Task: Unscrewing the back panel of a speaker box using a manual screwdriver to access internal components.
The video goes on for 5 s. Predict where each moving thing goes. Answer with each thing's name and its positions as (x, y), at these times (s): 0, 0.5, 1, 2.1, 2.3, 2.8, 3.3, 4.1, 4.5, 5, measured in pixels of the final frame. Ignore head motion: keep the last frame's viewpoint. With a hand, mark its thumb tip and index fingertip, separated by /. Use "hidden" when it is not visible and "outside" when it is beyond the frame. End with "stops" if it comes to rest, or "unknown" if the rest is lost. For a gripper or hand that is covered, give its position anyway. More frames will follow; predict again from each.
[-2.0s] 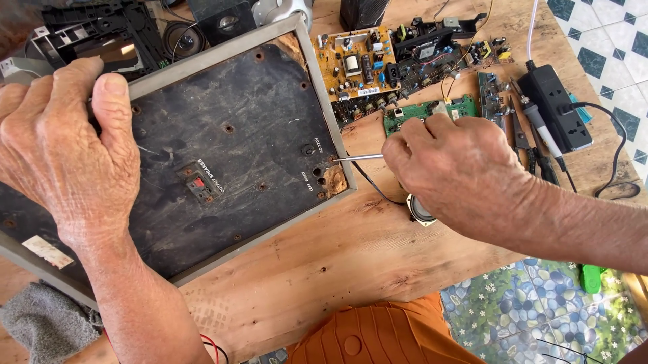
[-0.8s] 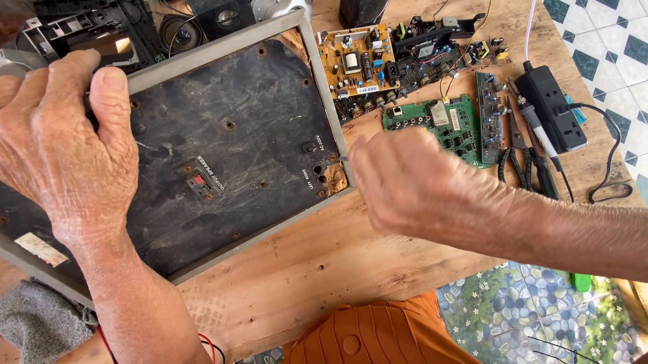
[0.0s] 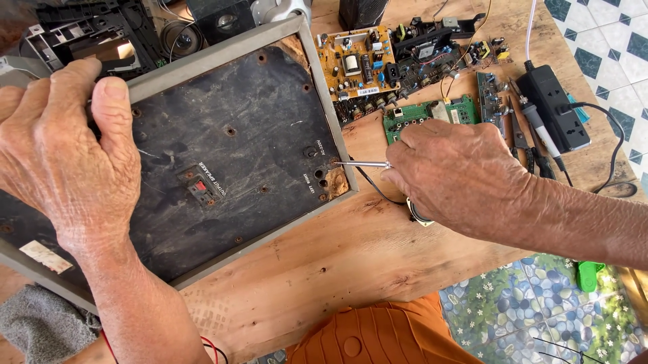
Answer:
screwdriver: (386, 165) (381, 169) (379, 164) (389, 163) (387, 165) (377, 164) (380, 161) (385, 156) (356, 148) (357, 158)
right hand: (401, 165)/(413, 160) (424, 159)/(418, 171) (433, 166)/(402, 157) (392, 165)/(401, 159) (392, 165)/(399, 160) (388, 158)/(401, 159) (365, 189)/(374, 208) (384, 163)/(394, 143) (400, 166)/(377, 167) (335, 191)/(335, 212)

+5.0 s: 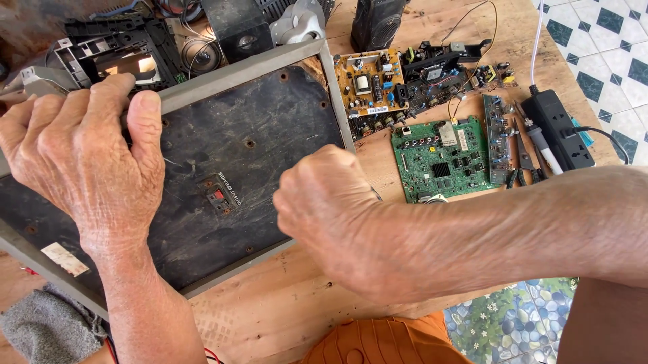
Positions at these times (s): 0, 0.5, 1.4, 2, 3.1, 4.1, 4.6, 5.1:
gray speaker box: (194, 177) (187, 180) (188, 179) (179, 182) (168, 183) (166, 189) (163, 191) (169, 190)
screwdriver: (369, 172) (371, 183) hidden hidden (384, 88) (327, 85) (341, 78) (347, 83)
left hand: (149, 88)/(132, 92) (153, 101)/(130, 91) (150, 101)/(126, 88) (143, 93)/(126, 93) (136, 92)/(114, 92) (142, 111)/(119, 100) (144, 127)/(119, 108) (156, 144)/(124, 116)
right hand: (347, 203)/(347, 224) (392, 191)/(383, 199) (344, 198)/(348, 208) (375, 197)/(351, 206) (384, 87)/(390, 78) (362, 73)/(379, 94) (354, 73)/(373, 62) (365, 81)/(373, 68)

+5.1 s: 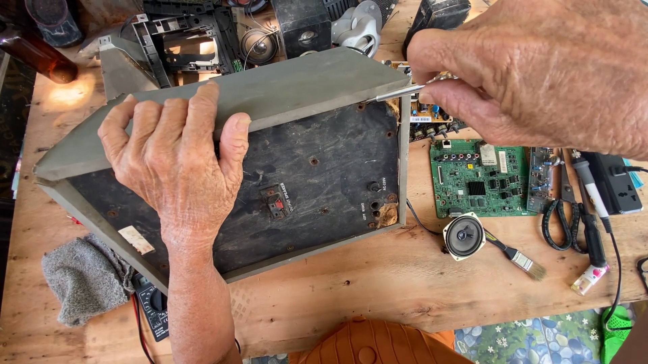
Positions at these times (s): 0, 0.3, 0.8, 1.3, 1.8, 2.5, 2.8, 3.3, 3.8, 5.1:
gray speaker box: (243, 164) (242, 164) (239, 148) (238, 149) (237, 157) (233, 188) (236, 194) (240, 204) (258, 212) (283, 218)
screwdriver: (420, 88) (418, 83) (363, 213) (312, 223) (313, 230) (443, 211) (482, 194) (438, 257) (409, 286) (378, 68)
left hand: (246, 119)/(215, 91) (241, 111)/(213, 93) (228, 44)/(203, 64) (229, 47)/(202, 66) (242, 72)/(199, 69) (262, 189)/(212, 138) (271, 228)/(223, 174) (282, 271)/(239, 217) (304, 297)/(260, 247) (129, 292)/(156, 252)
right hand: (438, 89)/(450, 77) (432, 84)/(438, 74) (413, 203)/(384, 206) (343, 210)/(335, 219) (347, 216)/(320, 226) (443, 224)/(441, 199) (481, 209)/(482, 181) (443, 269)/(439, 250) (408, 296)/(406, 277) (368, 88)/(360, 96)

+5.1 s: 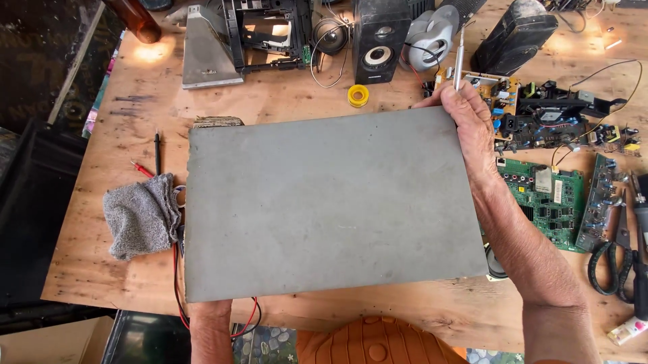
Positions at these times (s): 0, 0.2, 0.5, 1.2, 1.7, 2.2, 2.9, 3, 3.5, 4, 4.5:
gray speaker box: (330, 202) (331, 199) (337, 174) (333, 188) (333, 210) (334, 185) (329, 144) (327, 148) (331, 150) (340, 156) (343, 147)
screwdriver: (458, 73) (466, 70) (504, 59) (593, 152) (554, 219) (544, 214) (522, 157) (516, 155) (511, 141) (539, 154) (501, 187)
left hand: (179, 241)/(204, 211) (171, 246)/(198, 217) (157, 248)/(188, 218) (140, 216)/(194, 189) (164, 296)/(190, 255) (198, 265)/(204, 230) (201, 220)/(194, 197) (199, 226)/(197, 200) (206, 229)/(203, 209) (187, 176)/(200, 129) (266, 93)/(250, 59)
right hand: (444, 91)/(431, 98) (448, 87)/(439, 94) (482, 72)/(472, 81) (548, 153)/(533, 153) (514, 213)/(499, 214) (510, 214)/(491, 204) (491, 159)/(470, 151) (488, 158)/(467, 151) (486, 143)/(468, 137) (511, 155)/(500, 152) (469, 205)/(483, 175)

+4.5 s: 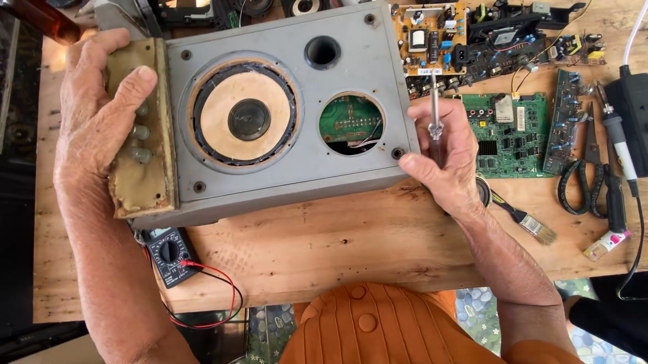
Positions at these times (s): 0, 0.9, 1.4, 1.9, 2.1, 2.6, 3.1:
gray speaker box: (263, 116) (278, 125) (275, 120) (273, 113) stops
screwdriver: (435, 126) (439, 145) (437, 146) (441, 139) stops
left hand: (151, 71)/(131, 36) (184, 62)/(180, 43) (153, 51)/(174, 41) (101, 30)/(131, 16) (67, 24)/(124, 30) (101, 29)/(137, 29) (109, 45)/(128, 38)
right hand: (403, 154)/(417, 117) (402, 174)/(417, 130) (400, 172)/(418, 130) (408, 163)/(421, 125) (408, 161)/(420, 122) (403, 167)/(418, 127) (410, 164)/(419, 127)

